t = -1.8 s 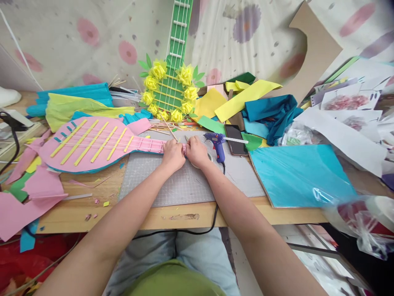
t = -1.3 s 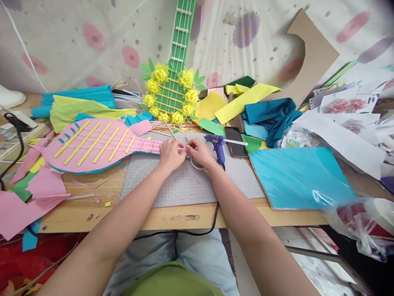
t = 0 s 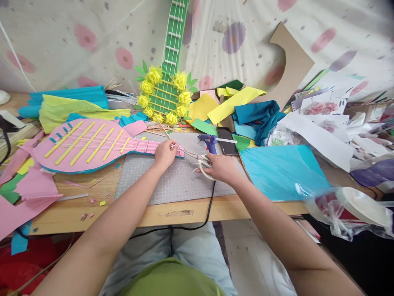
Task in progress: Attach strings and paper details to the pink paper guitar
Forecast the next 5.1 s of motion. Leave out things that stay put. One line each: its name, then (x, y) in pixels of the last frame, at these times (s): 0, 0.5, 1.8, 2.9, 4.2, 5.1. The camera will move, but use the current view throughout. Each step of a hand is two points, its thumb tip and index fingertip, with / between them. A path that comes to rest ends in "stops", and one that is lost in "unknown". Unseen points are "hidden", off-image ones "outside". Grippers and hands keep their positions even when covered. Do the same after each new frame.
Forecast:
white-handled scissors: (198, 160) (197, 157) (198, 156) (194, 150) stops
left hand: (177, 145)/(177, 145) (177, 145)/(177, 146) (171, 138)/(170, 150) (177, 155)/(178, 154) (177, 159)/(183, 144) (179, 155)/(179, 155)
right hand: (197, 167)/(208, 164) (195, 163)/(207, 161) (198, 162)/(205, 159) (212, 157)/(216, 162) (182, 154)/(179, 153) (188, 156)/(186, 153)

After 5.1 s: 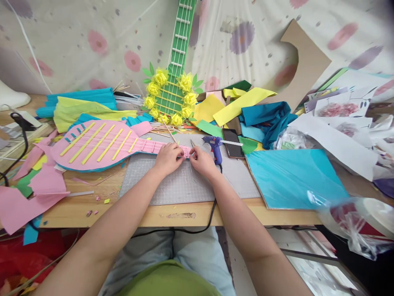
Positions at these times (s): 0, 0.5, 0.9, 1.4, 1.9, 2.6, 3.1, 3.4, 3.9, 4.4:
left hand: (183, 157)/(183, 156) (179, 156)/(183, 153) (180, 154)/(184, 151) (183, 153)/(185, 154) (175, 153)/(176, 153) (177, 151)/(179, 149) (57, 138)/(50, 128) (70, 145)/(68, 137) (72, 143)/(70, 138) (78, 139)/(71, 137)

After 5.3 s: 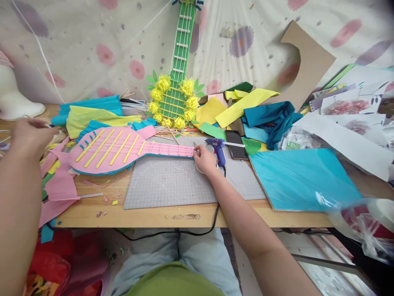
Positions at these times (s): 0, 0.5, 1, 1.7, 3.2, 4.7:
left hand: (62, 120)/(44, 114) (184, 156)/(185, 153) (183, 152)/(184, 151) (186, 156)/(184, 155) (188, 157)/(187, 156) (185, 155)/(184, 156)
right hand: (195, 153)/(195, 151) (197, 150)/(196, 149) (197, 149)/(195, 145) (193, 154)/(186, 146) (192, 155)/(186, 147) (197, 157)/(193, 152)

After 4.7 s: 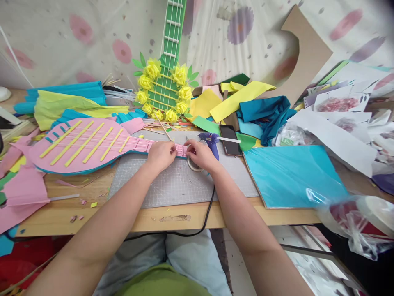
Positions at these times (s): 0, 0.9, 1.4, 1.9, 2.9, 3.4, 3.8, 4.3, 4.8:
right hand: (189, 153)/(184, 148) (184, 151)/(185, 148) (191, 157)/(186, 157) (192, 150)/(185, 151) (178, 147)/(182, 142) (180, 147)/(181, 142) stops

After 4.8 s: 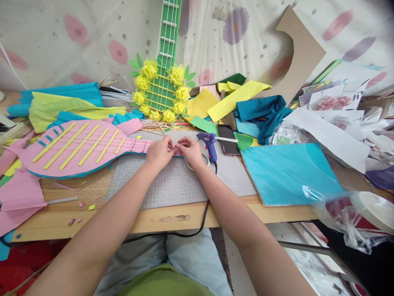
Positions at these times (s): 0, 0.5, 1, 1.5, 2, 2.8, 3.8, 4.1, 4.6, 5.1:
right hand: (176, 145)/(177, 144) (174, 146)/(176, 146) (178, 147)/(177, 147) (176, 146)/(176, 144) (176, 146)/(178, 142) (180, 152)/(178, 153) (186, 151)/(185, 152) (183, 149)/(183, 150) (183, 151)/(180, 149) (179, 152)/(176, 151)

